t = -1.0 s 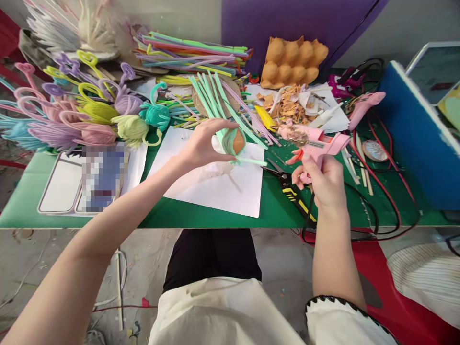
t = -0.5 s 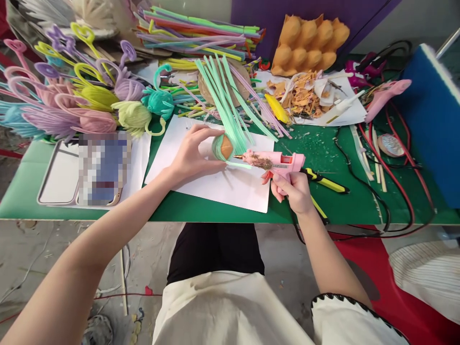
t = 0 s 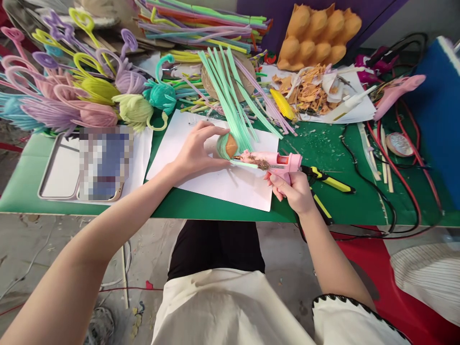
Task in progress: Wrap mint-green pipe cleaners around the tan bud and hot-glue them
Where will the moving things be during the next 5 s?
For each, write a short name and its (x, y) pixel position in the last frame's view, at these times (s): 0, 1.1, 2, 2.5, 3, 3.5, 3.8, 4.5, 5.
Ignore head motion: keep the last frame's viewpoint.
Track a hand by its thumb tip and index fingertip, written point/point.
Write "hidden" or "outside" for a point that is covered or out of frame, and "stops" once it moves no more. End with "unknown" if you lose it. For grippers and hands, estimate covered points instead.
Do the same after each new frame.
tan bud wrapped in mint-green pipe cleaners: (228, 147) (227, 146) (228, 147) (228, 149) (229, 150) (229, 151) (229, 152) (231, 156) (232, 159)
pink hot glue gun: (274, 166) (275, 165) (278, 163) (281, 162) stops
left hand: (227, 164)/(228, 133) (228, 165)/(228, 134) (228, 165)/(228, 135) (227, 165)/(229, 136) (229, 166)/(231, 136) (230, 169)/(233, 138) (231, 170)/(234, 140) (232, 175)/(240, 141) (232, 175)/(242, 145)
right hand: (269, 175)/(265, 183) (268, 175)/(268, 187) (271, 175)/(270, 185) (273, 175)/(280, 197) stops

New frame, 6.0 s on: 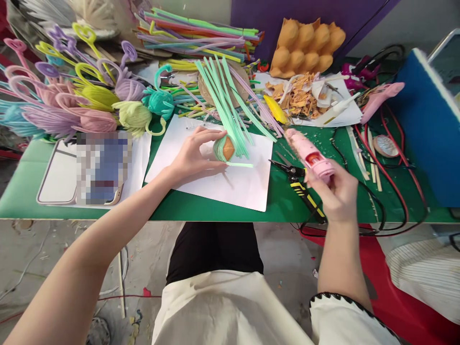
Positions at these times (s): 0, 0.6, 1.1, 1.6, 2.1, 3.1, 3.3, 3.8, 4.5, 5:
tan bud wrapped in mint-green pipe cleaners: (225, 149) (225, 149) (226, 153) (228, 157) (229, 162) (229, 168) stops
pink hot glue gun: (309, 156) (314, 169) stops
left hand: (227, 169)/(228, 135) (226, 167)/(226, 136) (229, 172)/(229, 140) (231, 176)/(233, 144) (229, 181)/(237, 150) (227, 185)/(237, 153) (227, 185)/(238, 152) (228, 185)/(239, 154) stops
right hand: (303, 175)/(302, 168) (280, 167)/(279, 155) (250, 149)/(254, 154) (248, 146)/(252, 150) (243, 152)/(246, 154) (236, 158)/(241, 157) (235, 156)/(244, 158) (238, 159)/(238, 161) (241, 162)/(235, 160) (242, 163)/(235, 160)

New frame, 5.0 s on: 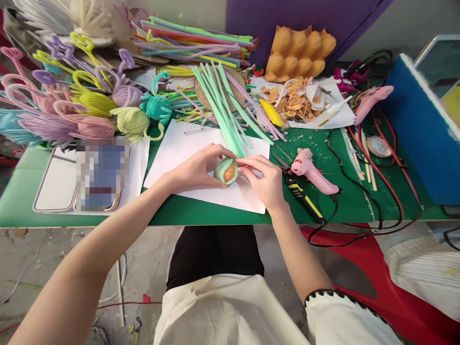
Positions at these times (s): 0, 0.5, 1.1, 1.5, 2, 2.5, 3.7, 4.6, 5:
right hand: (240, 167)/(233, 164) (237, 177)/(233, 166) (237, 176)/(231, 164) (245, 164)/(236, 165) stops

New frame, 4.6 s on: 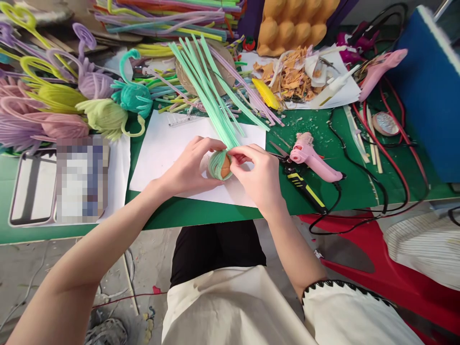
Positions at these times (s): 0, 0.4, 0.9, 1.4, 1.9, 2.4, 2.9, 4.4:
left hand: (218, 177)/(225, 153) (219, 177)/(225, 153) (218, 176)/(225, 151) (220, 176)/(225, 157) (221, 177)/(224, 158) (219, 178)/(223, 155) (221, 180)/(222, 154) (222, 182)/(216, 148)

